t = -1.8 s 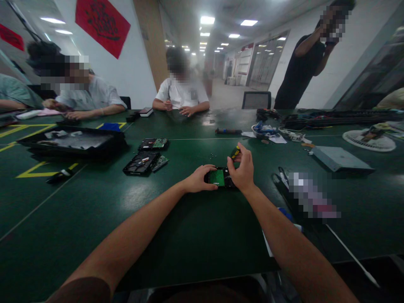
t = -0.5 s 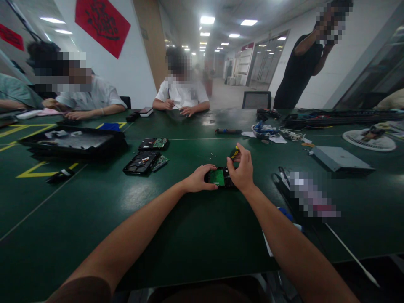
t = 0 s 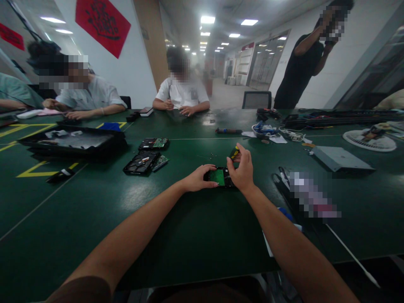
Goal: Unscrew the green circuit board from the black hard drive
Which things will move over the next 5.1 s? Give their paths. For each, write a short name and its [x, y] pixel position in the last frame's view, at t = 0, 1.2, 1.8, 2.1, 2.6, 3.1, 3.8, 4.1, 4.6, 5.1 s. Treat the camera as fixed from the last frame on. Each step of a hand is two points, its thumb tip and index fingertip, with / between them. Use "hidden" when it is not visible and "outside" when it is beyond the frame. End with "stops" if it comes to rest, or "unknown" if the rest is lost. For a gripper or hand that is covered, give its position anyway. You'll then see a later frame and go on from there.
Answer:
yellow and black screwdriver: [234, 158] hidden hidden hidden hidden hidden [242, 179] stops
left hand: [217, 186]/[218, 168] [212, 158]/[212, 157] [209, 158]/[210, 159] [205, 164]/[203, 162] [210, 169]/[208, 166] [209, 171]/[211, 167] [207, 172]/[211, 168] stops
right hand: [230, 159]/[238, 143] [238, 164]/[237, 166] [238, 165]/[238, 167] [237, 159]/[236, 161] [213, 171]/[211, 172] [213, 169]/[212, 169] [215, 170]/[215, 172] stops

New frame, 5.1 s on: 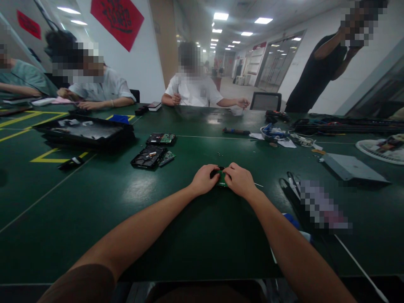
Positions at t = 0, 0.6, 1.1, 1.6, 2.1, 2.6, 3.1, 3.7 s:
yellow and black screwdriver: [255, 183] [253, 169] [252, 158] [252, 158] [253, 159] [257, 158] [255, 158] [252, 158]
left hand: [219, 175]/[222, 169] [222, 178]/[223, 167] [226, 193]/[223, 167] [211, 178]/[213, 157] [246, 196]/[234, 175] [231, 199]/[233, 178] [239, 205]/[234, 181] [236, 206]/[237, 182]
right hand: [226, 173]/[223, 174] [236, 166]/[231, 156] [247, 156]/[251, 145] unknown

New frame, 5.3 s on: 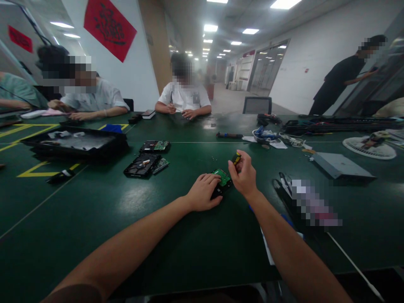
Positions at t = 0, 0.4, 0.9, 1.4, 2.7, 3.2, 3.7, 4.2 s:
yellow and black screwdriver: [235, 163] [236, 163] [239, 160] [238, 161] [234, 174] [232, 178] [231, 180] [229, 181]
left hand: [222, 198]/[223, 183] [223, 201]/[224, 183] [224, 184]/[224, 182] [219, 169]/[219, 172] [227, 201]/[227, 180] [224, 196]/[224, 177] stops
right hand: [230, 163]/[238, 150] [231, 163]/[239, 150] [234, 161]/[243, 149] [230, 165]/[229, 160] [227, 174]/[226, 174] [226, 180]/[225, 180] [224, 183]/[224, 184] [224, 184]/[222, 185]

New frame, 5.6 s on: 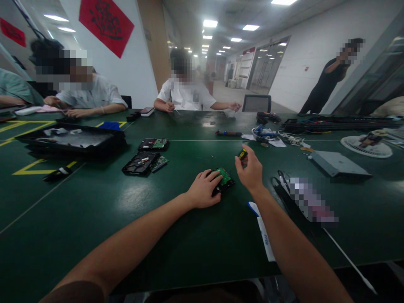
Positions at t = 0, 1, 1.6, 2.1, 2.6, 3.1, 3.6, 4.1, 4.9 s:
yellow and black screwdriver: [241, 157] [237, 160] [234, 161] [233, 161] [235, 162] [237, 161] [237, 164] stops
right hand: [237, 158]/[243, 145] [234, 160]/[237, 147] [233, 161]/[233, 148] [233, 161]/[233, 151] [234, 161]/[234, 151] [233, 157]/[231, 150] [245, 150]/[239, 155] [244, 148]/[235, 157] [239, 149]/[234, 159]

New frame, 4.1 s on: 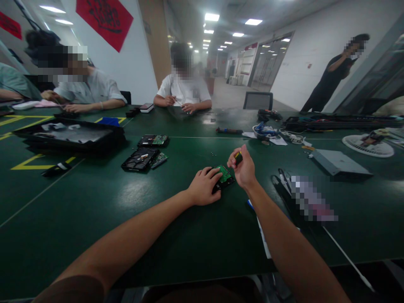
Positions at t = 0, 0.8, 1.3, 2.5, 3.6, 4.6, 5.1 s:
yellow and black screwdriver: [237, 160] [235, 161] [235, 161] [234, 161] [237, 157] [230, 159] [227, 159]
left hand: [219, 192]/[224, 173] [219, 192]/[223, 173] [219, 192]/[224, 174] [218, 193]/[222, 173] [220, 193]/[223, 173] [212, 189]/[218, 172] [216, 181]/[215, 174]
right hand: [245, 144]/[235, 154] [240, 146]/[234, 156] [241, 145]/[235, 157] [237, 146]/[236, 153] [234, 154]/[238, 147] [227, 160]/[232, 149] [224, 161]/[229, 149]

